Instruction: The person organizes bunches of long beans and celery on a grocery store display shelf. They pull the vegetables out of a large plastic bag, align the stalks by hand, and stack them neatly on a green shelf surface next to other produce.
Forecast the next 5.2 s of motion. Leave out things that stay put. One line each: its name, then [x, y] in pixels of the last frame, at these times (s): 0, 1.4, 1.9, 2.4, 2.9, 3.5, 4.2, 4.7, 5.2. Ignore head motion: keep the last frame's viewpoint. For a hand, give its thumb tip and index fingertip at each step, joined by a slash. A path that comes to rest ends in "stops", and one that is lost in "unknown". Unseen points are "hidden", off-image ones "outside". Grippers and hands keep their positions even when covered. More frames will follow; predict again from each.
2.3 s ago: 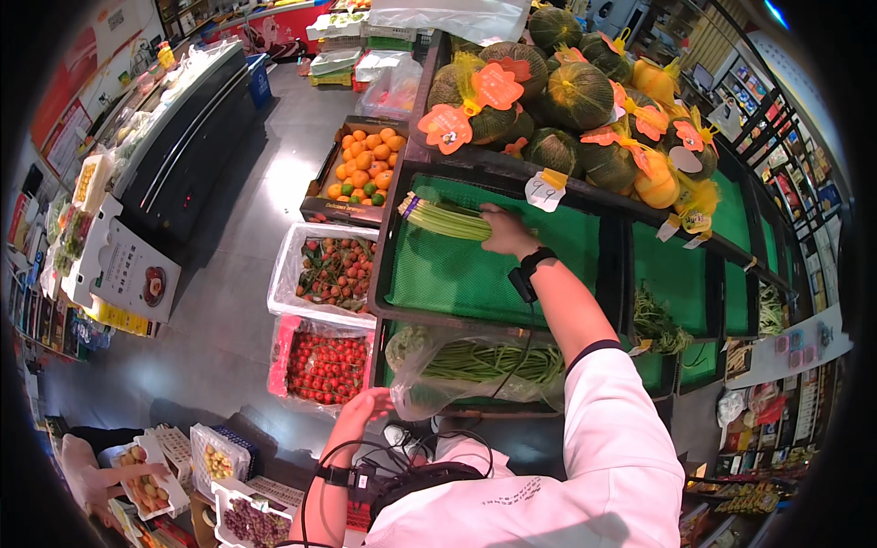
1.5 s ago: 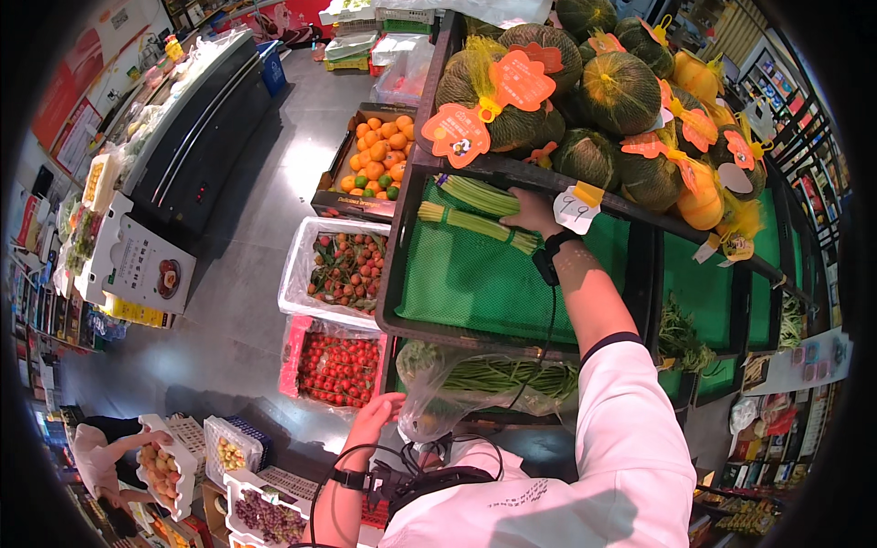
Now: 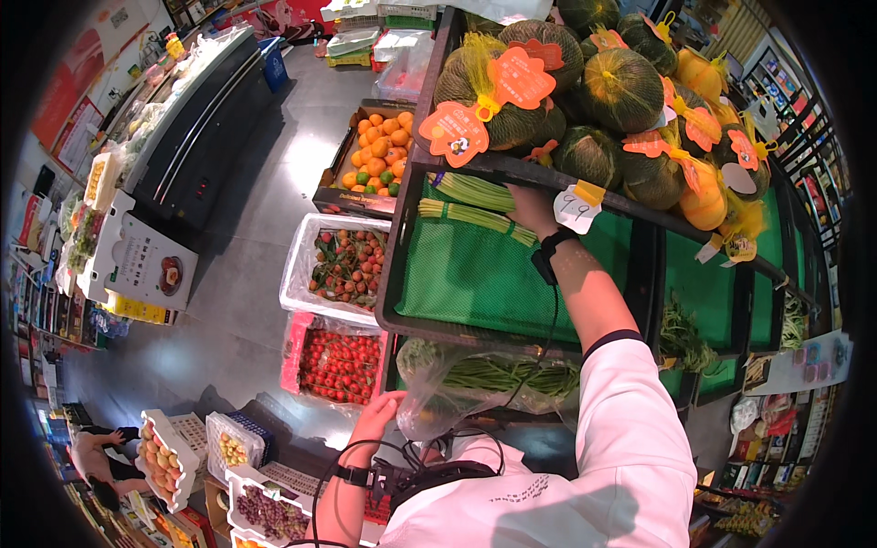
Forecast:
large clear plastic bag: [486, 385] [486, 384] [481, 382] [477, 381] [500, 386] [498, 379] [504, 388] [502, 383] [502, 396]
left hand: [394, 400]/[405, 395] [400, 406]/[406, 398] [398, 410]/[406, 404] [394, 410]/[401, 400] [415, 418]/[416, 395] [434, 426]/[433, 399] [427, 431]/[423, 418] [392, 428]/[401, 409] [375, 435]/[394, 398]
right hand: [506, 212]/[506, 179] [490, 228]/[494, 207] [492, 216]/[499, 200] [486, 216]/[500, 198] [563, 403]/[578, 409] [542, 445]/[534, 427] [558, 424]/[560, 426] [504, 424]/[498, 418] [430, 386]/[430, 365]

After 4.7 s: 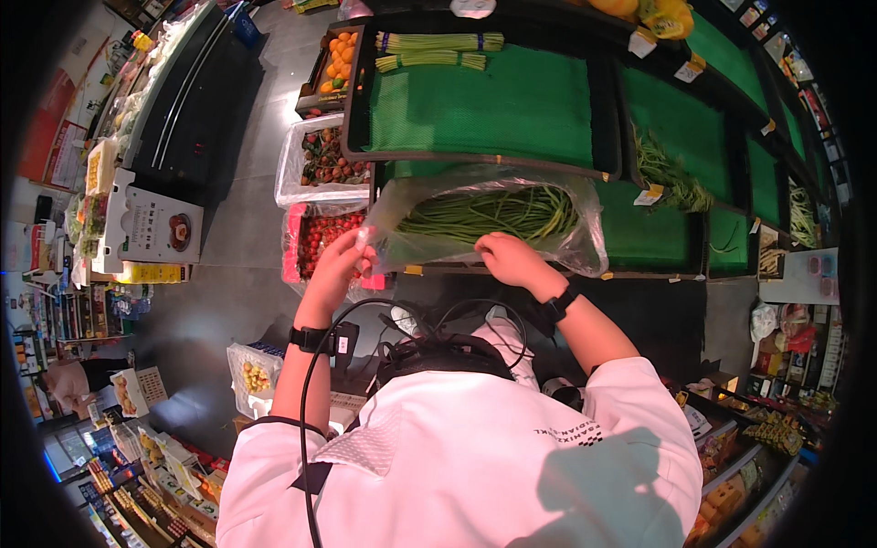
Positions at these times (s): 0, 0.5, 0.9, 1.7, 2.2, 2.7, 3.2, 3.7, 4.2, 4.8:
bunch of long beans: hidden [495, 218] [492, 219] [492, 223] [427, 215] [484, 175] [540, 153] [610, 141] [536, 21] outside
left hand: [359, 243]/[371, 230] [340, 246]/[362, 218] [332, 245]/[355, 219] [334, 236]/[354, 211] [338, 221]/[357, 200] [361, 208]/[357, 186] [517, 192]/[483, 84] [643, 60]/[615, 2] outside unknown
right hand: [485, 252]/[479, 249] [417, 242]/[416, 224] [414, 244]/[415, 220] [424, 260]/[411, 236] [460, 238]/[453, 211] [598, 141]/[593, 109] [624, 94]/[587, 47] unknown

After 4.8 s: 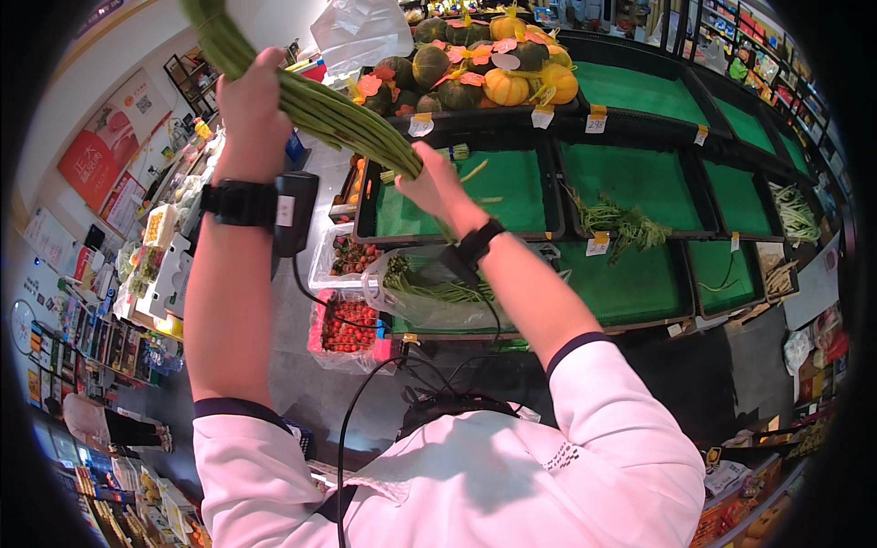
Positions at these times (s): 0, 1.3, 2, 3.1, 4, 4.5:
bunch of long beans: [343, 121] [474, 215] [477, 239] [470, 237] stops
left hand: [278, 62]/[274, 52] [410, 204]/[410, 214] [413, 223]/[397, 238] [456, 242]/[455, 226] stops
right hand: [395, 178]/[401, 160] [515, 213]/[502, 200] [509, 222]/[506, 221] [545, 234]/[549, 235] [551, 196]/[557, 200] [525, 196]/[549, 191]

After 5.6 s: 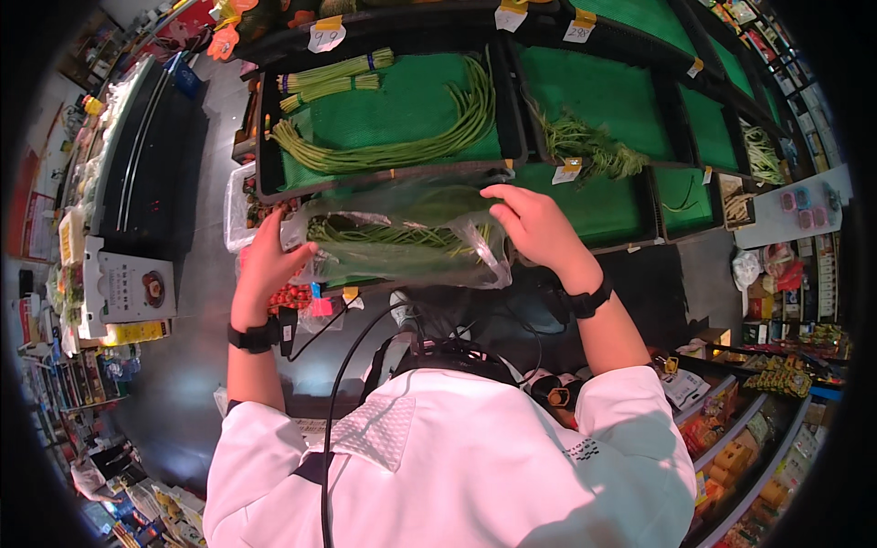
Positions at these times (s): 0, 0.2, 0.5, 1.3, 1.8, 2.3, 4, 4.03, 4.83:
bunch of long beans: hidden hidden hidden [424, 229] [371, 225] [399, 204] [290, 78] [291, 78] [225, 55]
left hand: [313, 244]/[285, 205] [299, 264]/[273, 240] [288, 239]/[291, 238] [275, 262]/[286, 237] [280, 236]/[286, 218] [410, 224]/[399, 154] [123, 92]/[127, 100] [132, 96]/[136, 104] unknown
right hand: [492, 210]/[489, 201] [475, 247]/[470, 239] [421, 262]/[420, 257] [341, 254]/[354, 240] [353, 229]/[361, 215] [404, 182]/[402, 164] [409, 103]/[411, 69] [412, 103]/[412, 68] [295, 131]/[295, 101]

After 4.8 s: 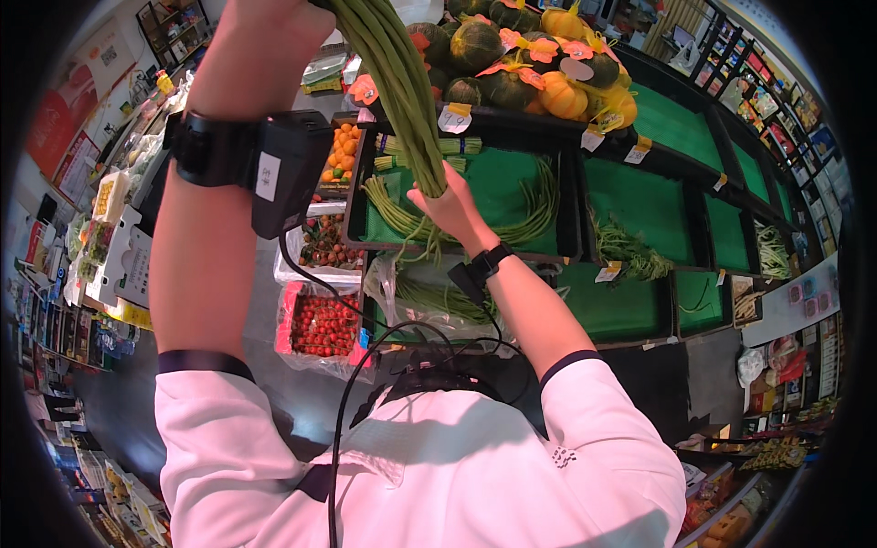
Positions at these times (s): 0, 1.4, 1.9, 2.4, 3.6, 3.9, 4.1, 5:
bunch of long beans: [408, 110] [485, 225] [471, 238] [466, 236] [487, 228] [485, 228] [484, 227] [475, 232]
left hand: outside [408, 195]/[409, 199] [400, 202]/[397, 209] [395, 195]/[393, 202] [452, 228]/[447, 206] [449, 232]/[446, 209] [450, 235]/[447, 214] [445, 241]/[446, 217]
right hand: [415, 193]/[420, 167] [564, 228]/[552, 213] [543, 250]/[534, 231] [540, 245]/[532, 229] [547, 236]/[539, 243] [556, 204]/[564, 231] [559, 203]/[573, 224] [527, 192]/[542, 170]

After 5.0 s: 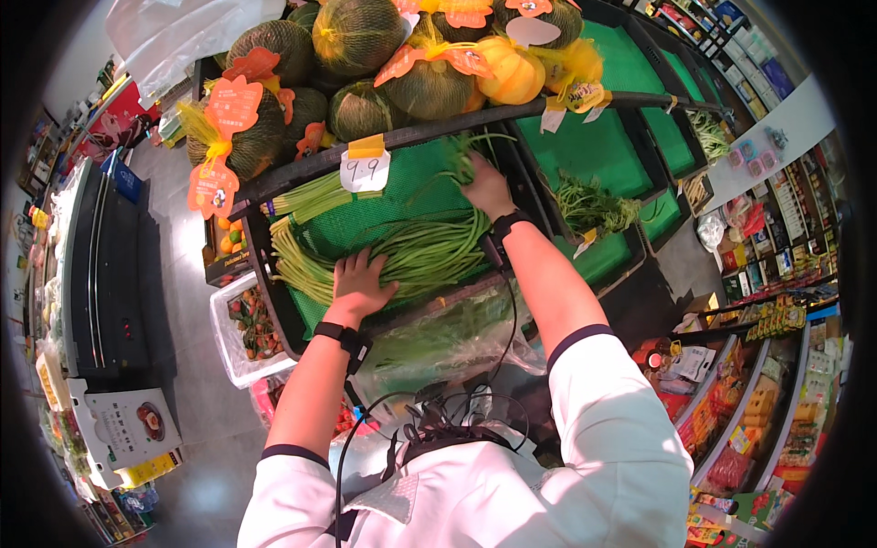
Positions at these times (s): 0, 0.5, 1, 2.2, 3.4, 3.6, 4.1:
large clear plastic bag: [438, 338] [438, 338] [438, 338] [434, 336] [421, 347] stops
bunch of long beans: [415, 249] [418, 248] [415, 247] [396, 247] stops
bunch of long beans: [425, 342] [425, 342] [425, 342] [425, 342] [400, 355] [390, 351] [381, 373]
left hand: [393, 286]/[380, 255] [394, 284]/[380, 253] [386, 288]/[369, 251] [351, 414]/[347, 397] [345, 412]/[324, 382] [343, 408]/[323, 378] [329, 387]/[304, 370]
right hand: [461, 185]/[469, 151] [484, 190]/[504, 162] [475, 208]/[487, 175] [481, 368]/[470, 359] [353, 351]/[357, 332] [355, 358]/[357, 336] [396, 377]/[392, 355]

